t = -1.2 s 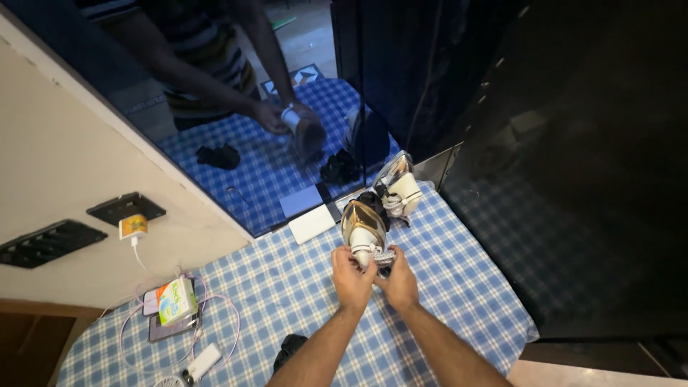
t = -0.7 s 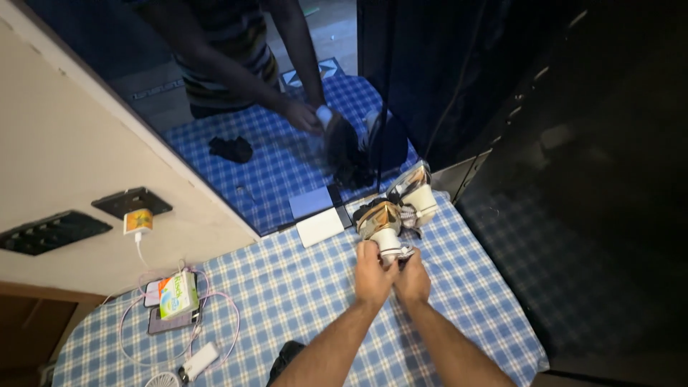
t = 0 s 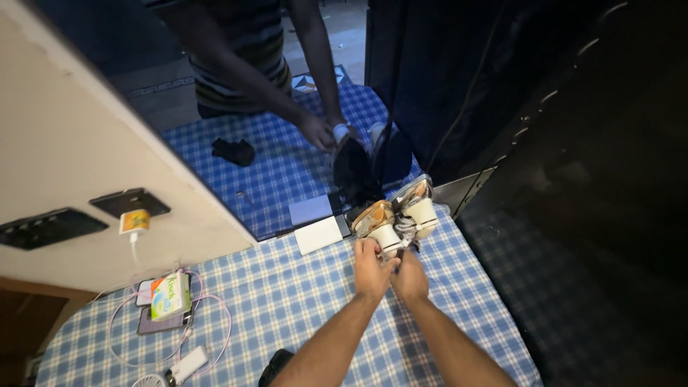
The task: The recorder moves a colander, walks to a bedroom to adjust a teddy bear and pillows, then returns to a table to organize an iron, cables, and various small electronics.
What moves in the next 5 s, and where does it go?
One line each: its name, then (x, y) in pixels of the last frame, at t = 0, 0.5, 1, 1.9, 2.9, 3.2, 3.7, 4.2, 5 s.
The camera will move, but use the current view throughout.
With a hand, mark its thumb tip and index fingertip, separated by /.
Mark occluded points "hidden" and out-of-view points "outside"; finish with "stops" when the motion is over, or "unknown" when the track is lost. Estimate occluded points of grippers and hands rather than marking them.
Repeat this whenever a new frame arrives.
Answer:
black strap bundle: (275, 367) (275, 367) outside (221, 345) (115, 313) stops
small white handheld fan: (170, 377) (170, 377) (170, 377) (170, 377) (170, 377) outside (243, 329) (309, 250) (319, 231)
left hand: (396, 262)/(376, 252) outside/(329, 369) outside (196, 365)/(188, 355) (86, 355)/(87, 345) outside (192, 377)/(202, 357) (279, 266)/(285, 255) (257, 381)/(270, 348)
right hand: (388, 270)/(399, 258) (377, 383)/(397, 347) outside outside/(201, 359) outside/(161, 380) outside (213, 345)/(230, 342) (288, 266)/(294, 267) (315, 341)/(338, 315)

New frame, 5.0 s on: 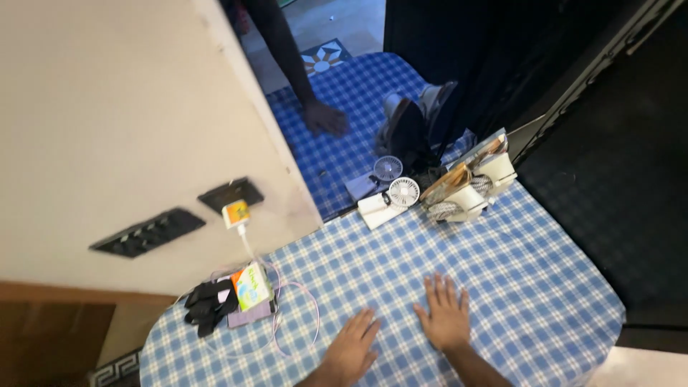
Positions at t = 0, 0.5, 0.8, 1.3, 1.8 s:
left hand: (372, 347)/(375, 315) outside outside outside outside
right hand: (415, 303)/(429, 276) (470, 380)/(510, 368) outside outside unknown

